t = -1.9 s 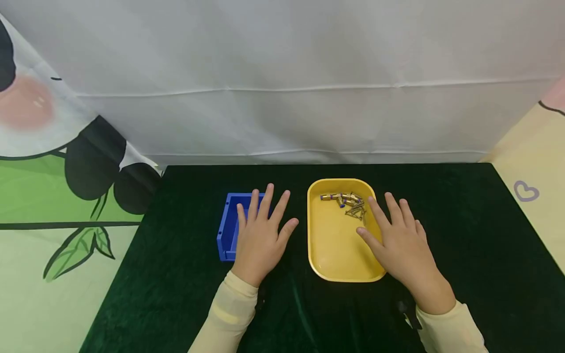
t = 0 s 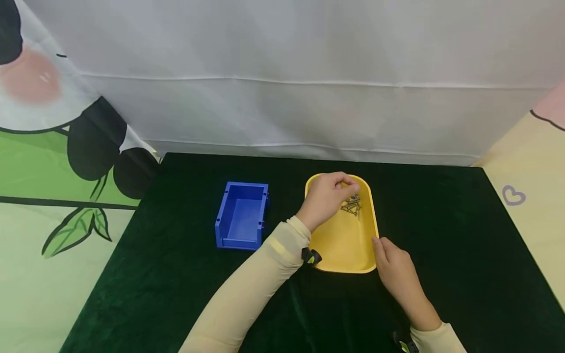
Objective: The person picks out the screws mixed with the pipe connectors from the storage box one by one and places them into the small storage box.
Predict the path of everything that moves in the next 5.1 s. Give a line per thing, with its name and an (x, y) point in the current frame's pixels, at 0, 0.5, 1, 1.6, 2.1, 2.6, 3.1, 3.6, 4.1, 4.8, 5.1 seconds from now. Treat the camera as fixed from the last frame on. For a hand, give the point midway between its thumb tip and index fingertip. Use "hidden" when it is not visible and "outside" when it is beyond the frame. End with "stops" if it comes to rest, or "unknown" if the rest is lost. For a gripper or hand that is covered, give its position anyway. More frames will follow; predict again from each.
small silver screw: hidden hidden hidden hidden hidden (341, 198) (302, 186) (268, 191) (250, 198) (250, 203) hidden
left hand: (347, 187) (352, 197) (339, 205) (338, 203) (346, 201) (328, 197) (291, 188) (258, 191) (239, 197) stops

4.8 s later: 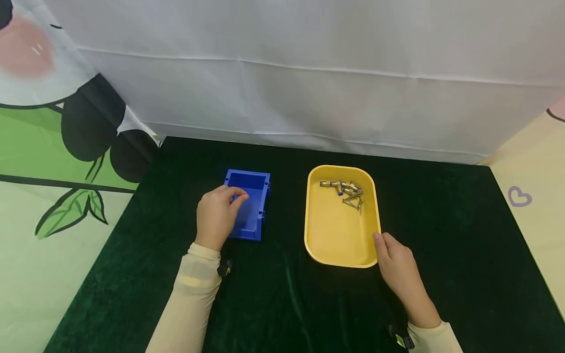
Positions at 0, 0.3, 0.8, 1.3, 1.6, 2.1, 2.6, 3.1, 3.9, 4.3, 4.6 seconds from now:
left hand: (239, 194) (241, 193) (286, 193) (321, 186) (334, 180) (345, 178) (349, 187) (346, 191) (342, 195) (341, 192) (344, 191)

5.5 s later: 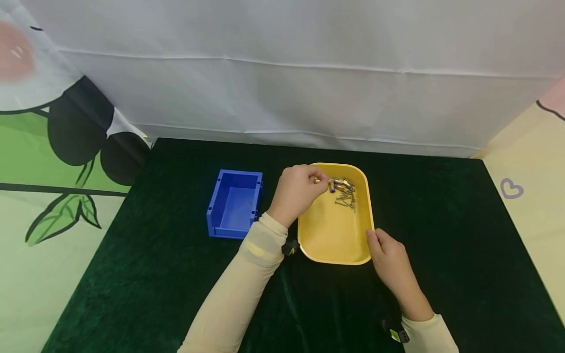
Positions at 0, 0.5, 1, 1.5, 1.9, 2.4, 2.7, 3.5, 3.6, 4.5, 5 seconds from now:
small silver screw: (333, 179) (295, 179) (253, 184) (227, 215) stops
left hand: (317, 181) (283, 180) (241, 186) (231, 188) (251, 189) (304, 185) (326, 183) (339, 179) (338, 181) (326, 201) (325, 202)

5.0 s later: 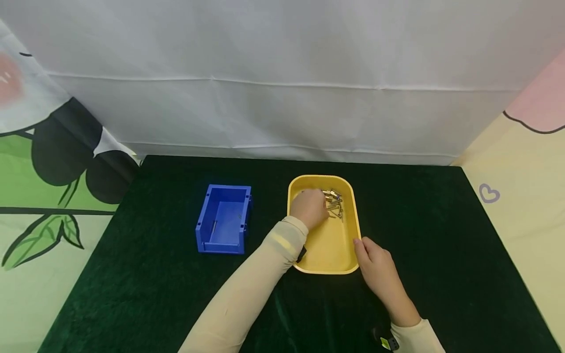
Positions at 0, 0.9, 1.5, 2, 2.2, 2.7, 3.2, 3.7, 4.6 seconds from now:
small silver screw: hidden hidden (307, 200) (281, 200) (267, 198) (240, 199) hidden hidden (222, 221)
left hand: (314, 211) (320, 204) (293, 198) (266, 199) (252, 199) (224, 200) (218, 203) (234, 200) (305, 197)

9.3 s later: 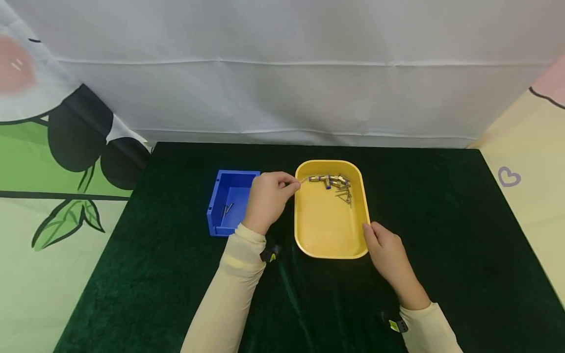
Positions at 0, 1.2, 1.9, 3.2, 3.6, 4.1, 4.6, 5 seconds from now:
small silver screw: (304, 179) (235, 192) (226, 211) stops
left hand: (290, 183) (223, 194) (220, 196) (327, 193) (333, 188) (340, 188) (345, 188) (338, 192)

